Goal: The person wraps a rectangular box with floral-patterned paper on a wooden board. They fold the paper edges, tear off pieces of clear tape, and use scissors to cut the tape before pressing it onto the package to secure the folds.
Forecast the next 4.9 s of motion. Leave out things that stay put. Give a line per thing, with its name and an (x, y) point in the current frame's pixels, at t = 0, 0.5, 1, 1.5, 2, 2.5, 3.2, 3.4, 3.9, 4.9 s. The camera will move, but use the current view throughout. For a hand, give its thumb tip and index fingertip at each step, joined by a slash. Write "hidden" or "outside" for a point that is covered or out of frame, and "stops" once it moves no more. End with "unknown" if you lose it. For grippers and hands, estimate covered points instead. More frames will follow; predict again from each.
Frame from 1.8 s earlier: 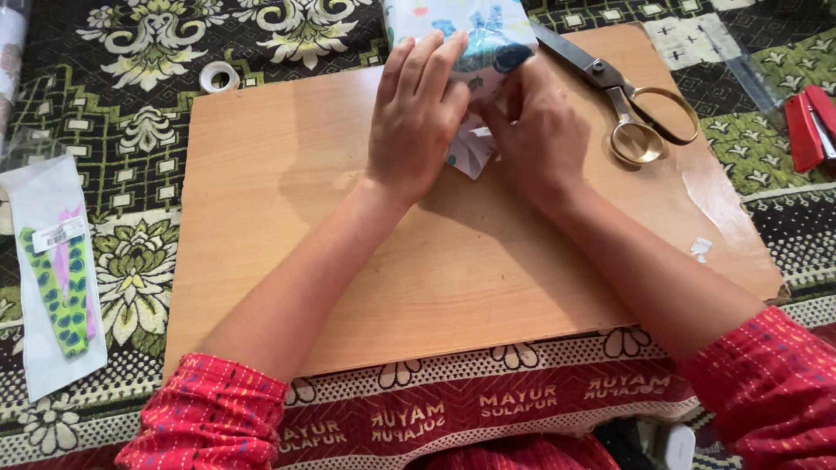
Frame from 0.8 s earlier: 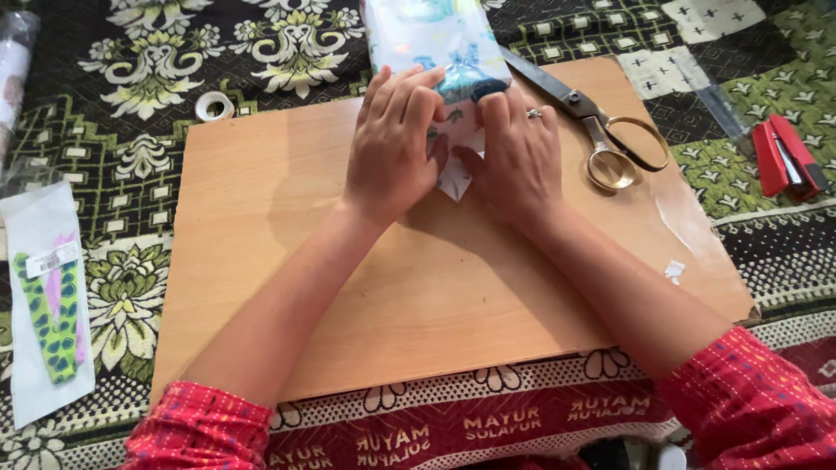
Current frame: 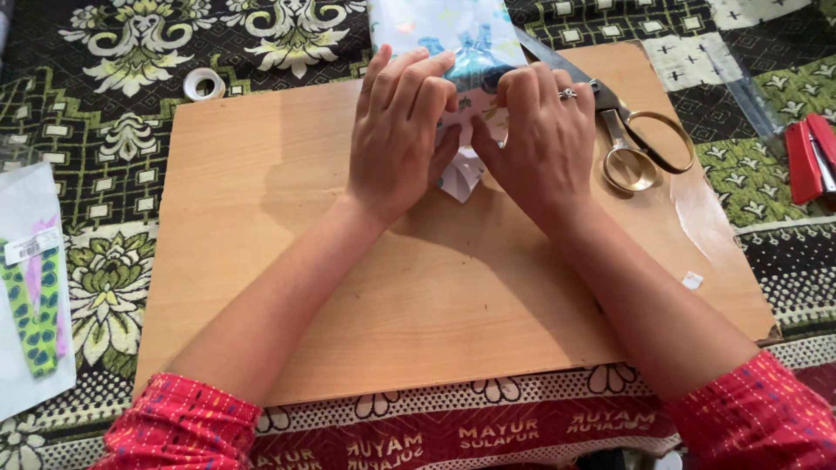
box wrapped in floral paper: (447, 52) (443, 46) (438, 43) (455, 49) (452, 56) (449, 60) (448, 55) (445, 47) (443, 41) (441, 35)
left hand: (457, 120)/(445, 99) (452, 125)/(446, 96) (450, 117)/(445, 94) (453, 156)/(460, 129) (428, 198)/(440, 183) (446, 205)/(447, 185) (440, 207)/(442, 188) (452, 212)/(446, 181) (443, 205)/(443, 169) (440, 187)/(451, 150)
right hand: (473, 122)/(505, 101) (485, 116)/(506, 96) (466, 119)/(496, 97) (526, 188)/(507, 164) (519, 210)/(479, 184) (512, 204)/(486, 176) (511, 208)/(482, 183) (527, 179)/(503, 146) (534, 107)/(471, 53) (511, 175)/(481, 155)

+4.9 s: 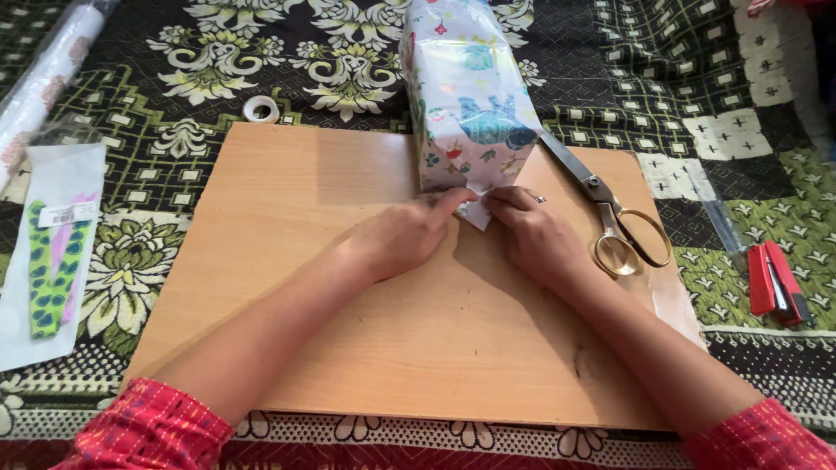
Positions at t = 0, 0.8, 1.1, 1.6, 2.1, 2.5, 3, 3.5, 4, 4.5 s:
box wrapped in floral paper: (473, 98) (466, 86) (470, 91) (469, 96) (468, 97) (468, 99) (462, 90) (481, 118) (495, 141) (483, 128)
left hand: (446, 223)/(462, 194) (466, 176)/(476, 101) (466, 181)/(478, 104) (466, 176)/(479, 110) (466, 182)/(479, 105) (465, 186)/(478, 108) (464, 178)/(474, 101) (469, 138)/(478, 105) (478, 136)/(489, 101) (470, 148)/(482, 102)
right hand: (510, 227)/(487, 203) (510, 226)/(483, 189) (507, 211)/(490, 185) (470, 222)/(464, 199) (463, 228)/(465, 187) (552, 335)/(507, 317) (494, 218)/(461, 205) (471, 226)/(468, 210) (470, 242)/(478, 232) (497, 236)/(484, 230)

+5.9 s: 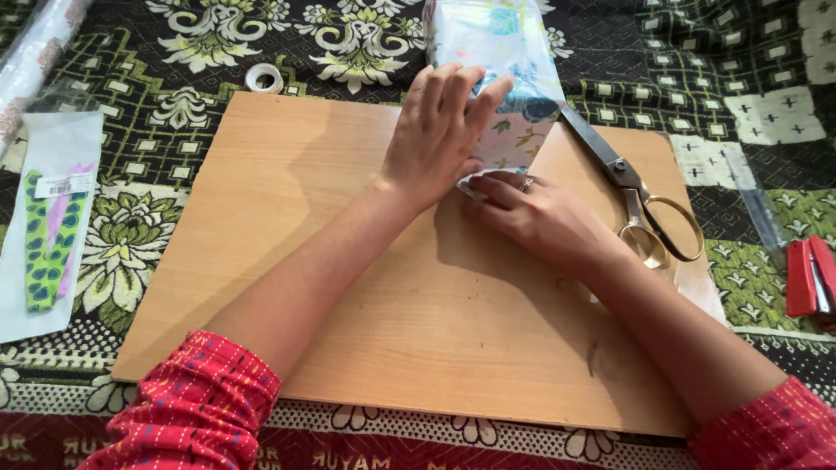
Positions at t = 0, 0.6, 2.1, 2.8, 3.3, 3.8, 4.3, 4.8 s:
left hand: (477, 166)/(503, 74) (474, 104)/(504, 59) (486, 113)/(505, 64) (475, 138)/(500, 71) (468, 126)/(498, 74) (473, 124)/(500, 73) (479, 121)/(499, 73) (482, 117)/(501, 73)
right hand: (498, 220)/(473, 200) (475, 194)/(472, 184) (496, 156)/(478, 149) (518, 105)/(515, 94) (495, 134)/(516, 70) (493, 113)/(516, 79) (497, 135)/(522, 68) (524, 161)/(559, 63)

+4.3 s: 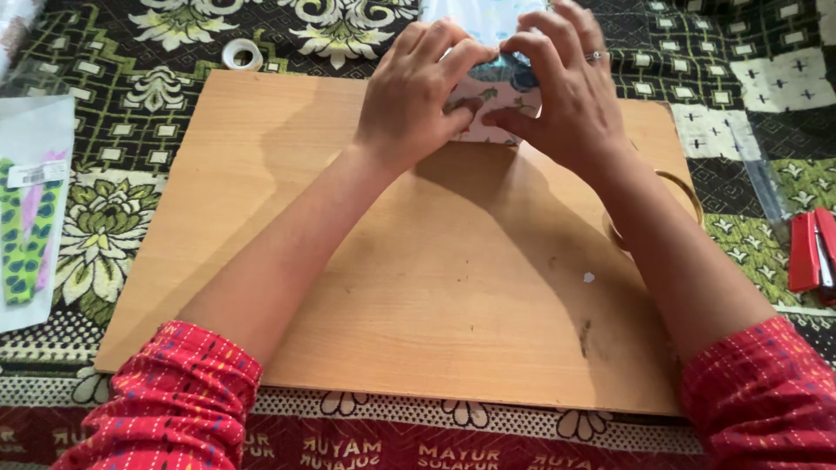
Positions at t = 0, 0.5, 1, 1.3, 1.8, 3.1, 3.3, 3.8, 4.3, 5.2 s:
left hand: (470, 104)/(488, 53) (472, 100)/(490, 52) (467, 106)/(487, 58) (446, 135)/(489, 63) (445, 94)/(487, 54) (473, 100)/(480, 54) (477, 100)/(484, 52) (471, 115)/(490, 77) (467, 136)/(457, 116) (468, 128)/(455, 125)
right hand: (490, 120)/(514, 46) (520, 146)/(554, 40) (487, 110)/(528, 50) (492, 112)/(522, 52) (489, 115)/(525, 54) (496, 138)/(515, 46) (481, 133)/(518, 52) (485, 115)/(525, 60) (484, 121)/(516, 59) (485, 126)/(514, 57)

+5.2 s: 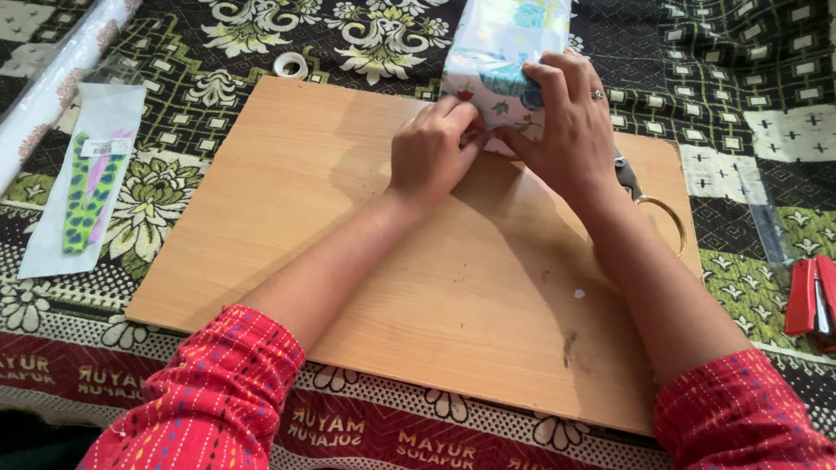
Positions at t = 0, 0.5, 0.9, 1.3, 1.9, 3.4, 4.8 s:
left hand: (484, 134)/(471, 129) (488, 132)/(472, 132) (486, 134)/(482, 130) (488, 133)/(482, 127) (485, 135)/(484, 116) (487, 113)/(485, 106) (503, 128)/(506, 65)

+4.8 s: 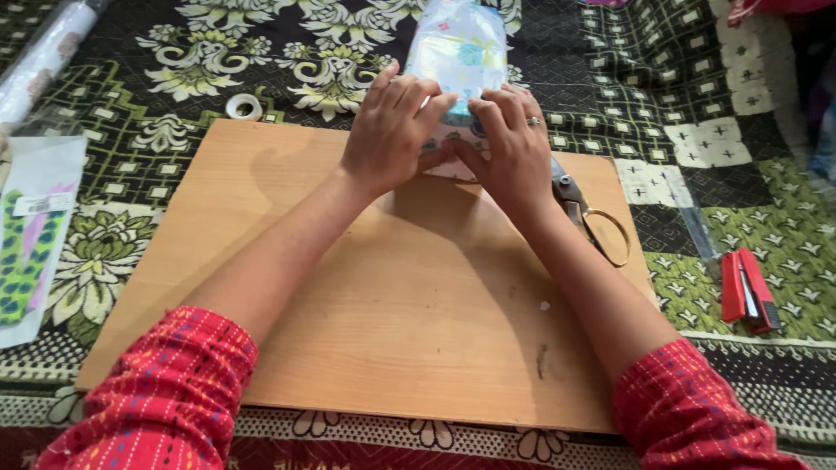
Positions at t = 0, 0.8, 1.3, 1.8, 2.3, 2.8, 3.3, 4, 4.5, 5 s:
box wrapped in floral paper: (456, 81) (419, 62) (400, 69) (398, 70) (405, 75) (428, 70) (452, 71) (447, 65) (419, 54) (419, 54)
small roll of clear tape: (243, 108) (243, 108) (255, 110) (266, 119) (215, 55) (425, 184) (452, 157) (501, 128) (478, 155) (443, 191)
left hand: (454, 151)/(450, 93) (443, 134)/(432, 83) (460, 152)/(450, 96) (457, 150)/(446, 95) (457, 151)/(445, 98) (460, 137)/(448, 93) (428, 153)/(451, 96) (455, 132)/(456, 92) (452, 144)/(449, 112) (440, 184)/(449, 169)
right hand: (451, 140)/(472, 105) (322, 108)/(309, 95) (271, 115)/(262, 113) (282, 111)/(268, 108) (239, 98)/(230, 70) (438, 188)/(432, 193) (465, 158)/(451, 163) (523, 125)/(502, 138) (493, 155)/(477, 164) (463, 204)/(471, 144)

